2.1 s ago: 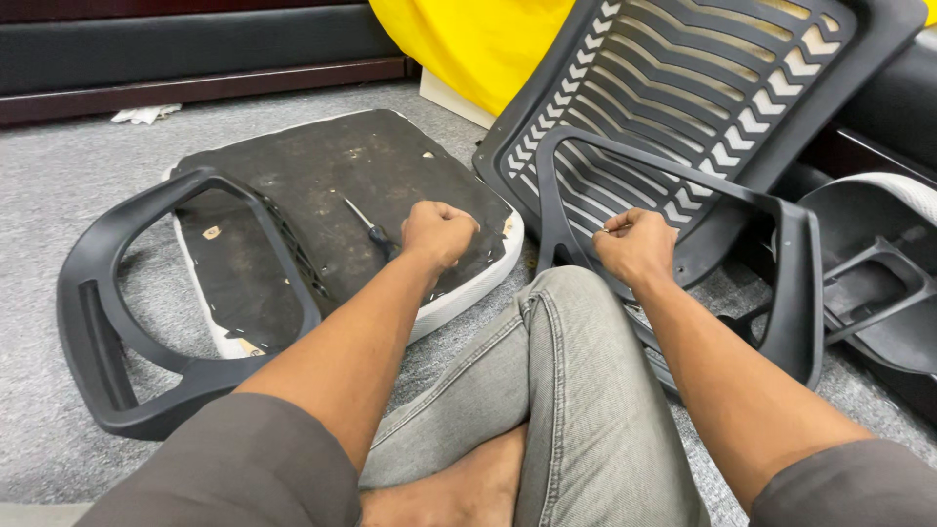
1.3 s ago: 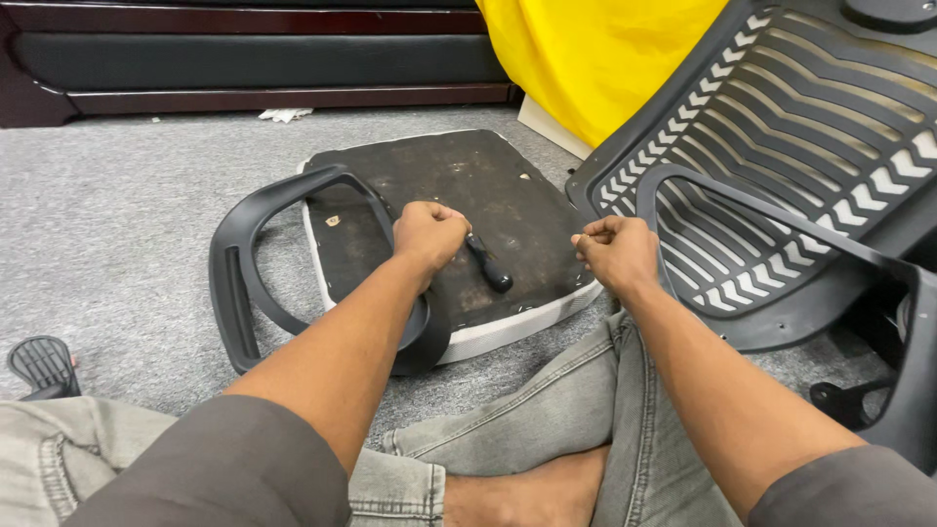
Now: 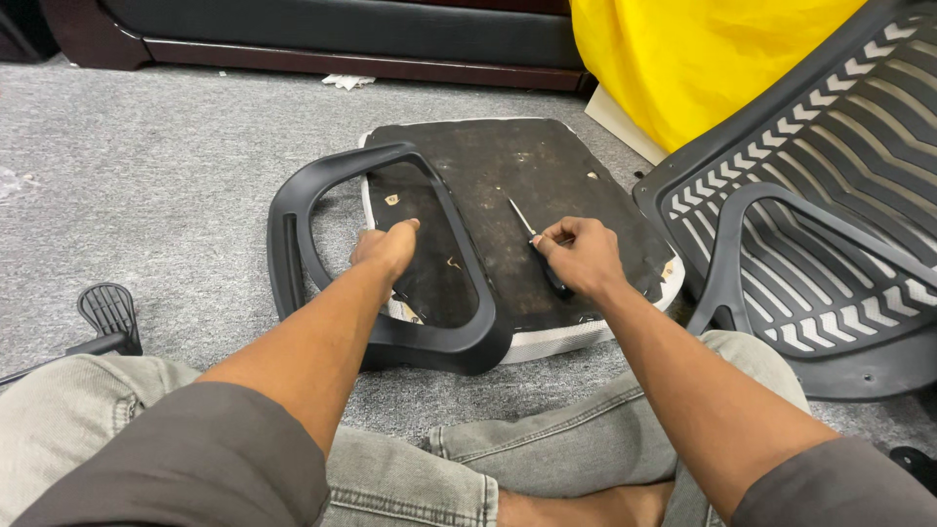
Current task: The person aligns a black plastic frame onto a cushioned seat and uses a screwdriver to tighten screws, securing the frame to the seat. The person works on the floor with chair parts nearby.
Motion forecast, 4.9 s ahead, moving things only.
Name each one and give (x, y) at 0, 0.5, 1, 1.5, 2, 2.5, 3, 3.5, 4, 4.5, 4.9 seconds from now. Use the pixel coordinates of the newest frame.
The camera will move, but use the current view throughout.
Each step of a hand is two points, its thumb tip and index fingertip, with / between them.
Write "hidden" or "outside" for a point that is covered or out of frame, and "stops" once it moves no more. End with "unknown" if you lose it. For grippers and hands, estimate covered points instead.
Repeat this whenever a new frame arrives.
seat cushion with black underside: (505, 234) (502, 218) (521, 226) (528, 239) (529, 234) (539, 239) (536, 232) (532, 231) (526, 231) (520, 259) (520, 259)
black plastic armrest frame: (463, 242) (463, 242) (463, 242) (459, 252) (456, 242) (449, 247) (451, 250) (450, 250) (451, 264) (453, 266) (447, 274)
black-handled screwdriver: (537, 246) (537, 246) (537, 246) (537, 246) (537, 246) (537, 246) (604, 208) (597, 204) (537, 222) (513, 232) (518, 236)
small metal screw: (531, 242) (497, 231) (485, 234) (466, 250) (471, 234) (476, 216) (535, 226) (583, 233) (515, 235) (504, 245) (502, 227)
left hand: (415, 223)/(373, 238) (397, 235)/(375, 252) (430, 269)/(428, 279) (435, 273)/(432, 302) (413, 198)/(439, 237) (442, 203)/(436, 236) (446, 210)/(436, 240) (447, 211)/(438, 245) (452, 229)/(438, 264) (449, 233)/(425, 240) (454, 241)/(434, 258)
right hand: (538, 241)/(548, 242) (501, 229)/(505, 237) (490, 230)/(492, 240) (470, 243)/(459, 264) (471, 239)/(470, 259) (482, 216)/(496, 226) (595, 225)/(608, 224) (586, 235)/(595, 226) (521, 237)/(529, 238) (503, 249)/(513, 255) (510, 226)/(508, 236)

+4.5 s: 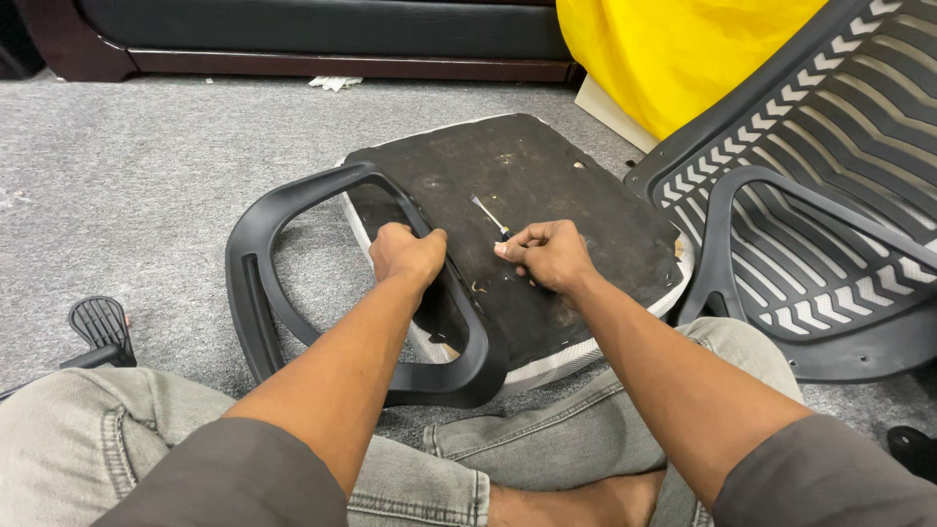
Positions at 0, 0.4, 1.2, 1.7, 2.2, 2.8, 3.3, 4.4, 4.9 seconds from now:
seat cushion with black underside: (509, 242) (509, 242) (509, 242) (509, 242) (509, 242) (509, 242) (504, 278) (447, 258) (438, 264)
black plastic armrest frame: (445, 271) (439, 279) (442, 281) (441, 285) (439, 290) (454, 284) (463, 272) (500, 232) (501, 233)
black-handled screwdriver: (505, 233) (508, 239) (470, 200) (441, 195) (425, 187) (443, 212) (446, 225) (415, 141) (404, 157)
small metal screw: (498, 246) (495, 228) (466, 182) (441, 176) (435, 176) (439, 175) (439, 175) hidden hidden
left hand: (441, 237)/(417, 244) (446, 244)/(426, 262) (445, 243)/(419, 262) (442, 245)/(419, 266) (439, 248)/(418, 269) (445, 235)/(430, 266) (398, 272)/(395, 284) (428, 218)/(421, 246) (426, 191)/(421, 241)
right hand: (497, 249)/(507, 255) (502, 226)/(501, 237) (480, 174)/(473, 192) (451, 170)/(451, 184) (439, 172)/(456, 187) (449, 171)/(453, 196) (444, 174)/(437, 194) (427, 145)/(442, 157) (420, 154)/(441, 155)

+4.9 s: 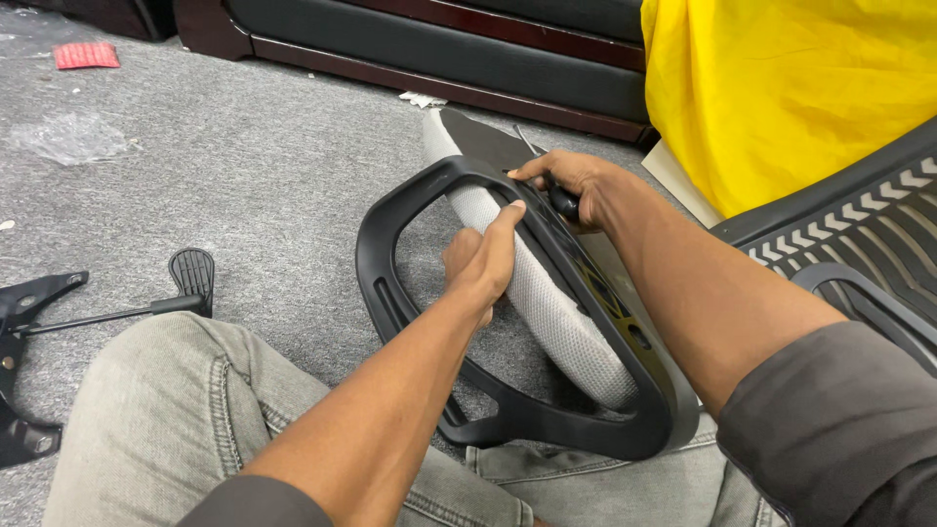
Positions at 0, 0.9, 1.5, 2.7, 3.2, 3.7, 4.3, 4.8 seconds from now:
seat cushion with black underside: (549, 278) (550, 277) (546, 274) (546, 269) (562, 269) (570, 268) (593, 265) (597, 264)
black plastic armrest frame: (571, 263) (574, 266) (569, 270) (568, 273) (558, 284) stops
black-handled screwdriver: (546, 176) (534, 109) (518, 124) (501, 129) (505, 137) (535, 150) (579, 127) (578, 113)
left hand: (518, 209)/(494, 253) (556, 220)/(518, 249) (513, 221)/(499, 257) (561, 241)/(498, 251) (546, 248)/(513, 265) (547, 250)/(511, 266) (545, 252)/(504, 267) (549, 251)/(495, 259)
right hand: (512, 173)/(532, 178) (513, 173)/(535, 162) (506, 201)/(523, 176) (506, 190)/(515, 176) (516, 190)/(516, 178) (545, 182)/(551, 181) (620, 105)/(624, 72) (625, 74)/(636, 33)

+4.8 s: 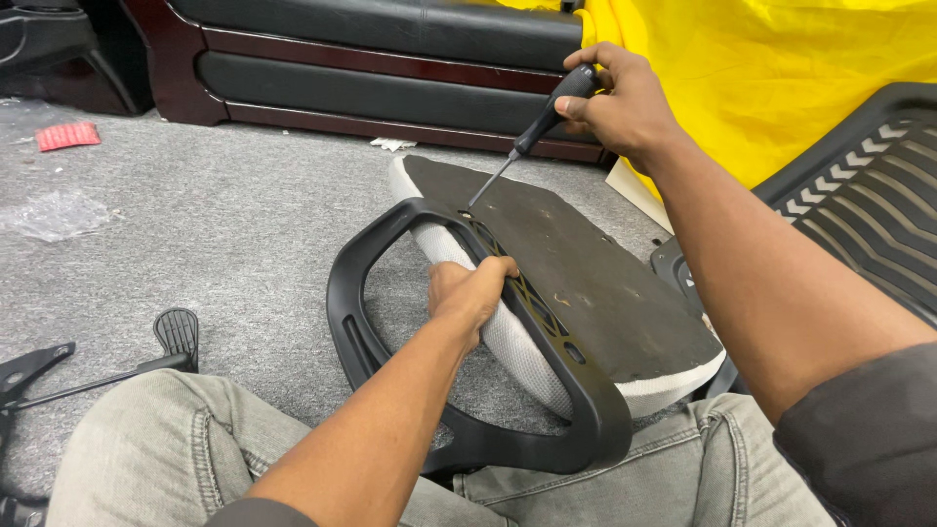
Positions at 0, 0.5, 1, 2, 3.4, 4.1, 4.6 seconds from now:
black-handled screwdriver: (527, 142) (522, 149) (514, 146) (512, 150) (508, 147) stops
right hand: (563, 105)/(568, 69) (550, 110)/(556, 78) (530, 87)/(554, 92) (525, 94)/(538, 103) (523, 100)/(532, 98) (518, 104)/(529, 99) (512, 99)/(527, 88)

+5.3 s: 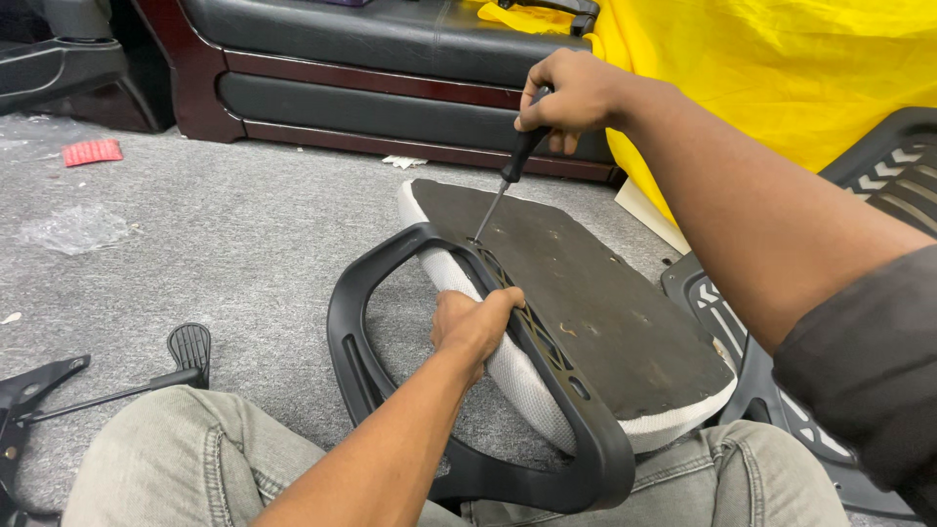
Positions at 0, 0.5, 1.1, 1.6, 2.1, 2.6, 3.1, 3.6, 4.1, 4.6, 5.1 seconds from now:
left hand: (520, 302)/(465, 309) (520, 303)/(466, 311) (519, 303)/(470, 313) (519, 302)/(474, 313) (517, 303)/(470, 313) (518, 304)/(467, 313) (517, 302)/(472, 314) (518, 305)/(471, 315) (519, 307)/(462, 315) (518, 303)/(466, 314) (518, 307)/(480, 321)
right hand: (522, 122)/(533, 121) (522, 117)/(553, 122) (533, 127)/(535, 122) (541, 122)/(532, 116) (540, 128)/(532, 122) (527, 132)/(532, 126) (542, 136)/(535, 132) (546, 137)/(530, 132) (528, 124)/(550, 142) (540, 136)/(532, 131) (535, 136)/(529, 129)

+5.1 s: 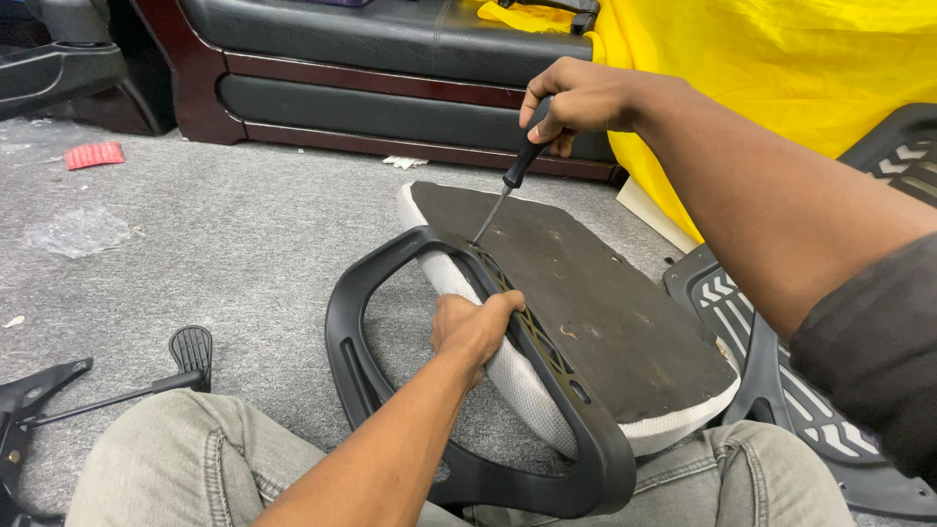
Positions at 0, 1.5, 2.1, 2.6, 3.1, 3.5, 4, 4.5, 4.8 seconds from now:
left hand: (520, 307)/(483, 321) (519, 303)/(478, 318) (518, 305)/(479, 321) (520, 305)/(463, 316) (521, 307)/(469, 319) (519, 306)/(475, 322) (517, 305)/(468, 319) (521, 310)/(458, 317) (518, 307)/(469, 321)
right hand: (537, 135)/(531, 128) (542, 141)/(548, 142) (556, 152)/(557, 152) (542, 146)/(535, 139) (553, 151)/(549, 146) (537, 140)/(555, 152) (549, 153)/(547, 142) (520, 133)/(552, 149) (536, 152)/(539, 141)

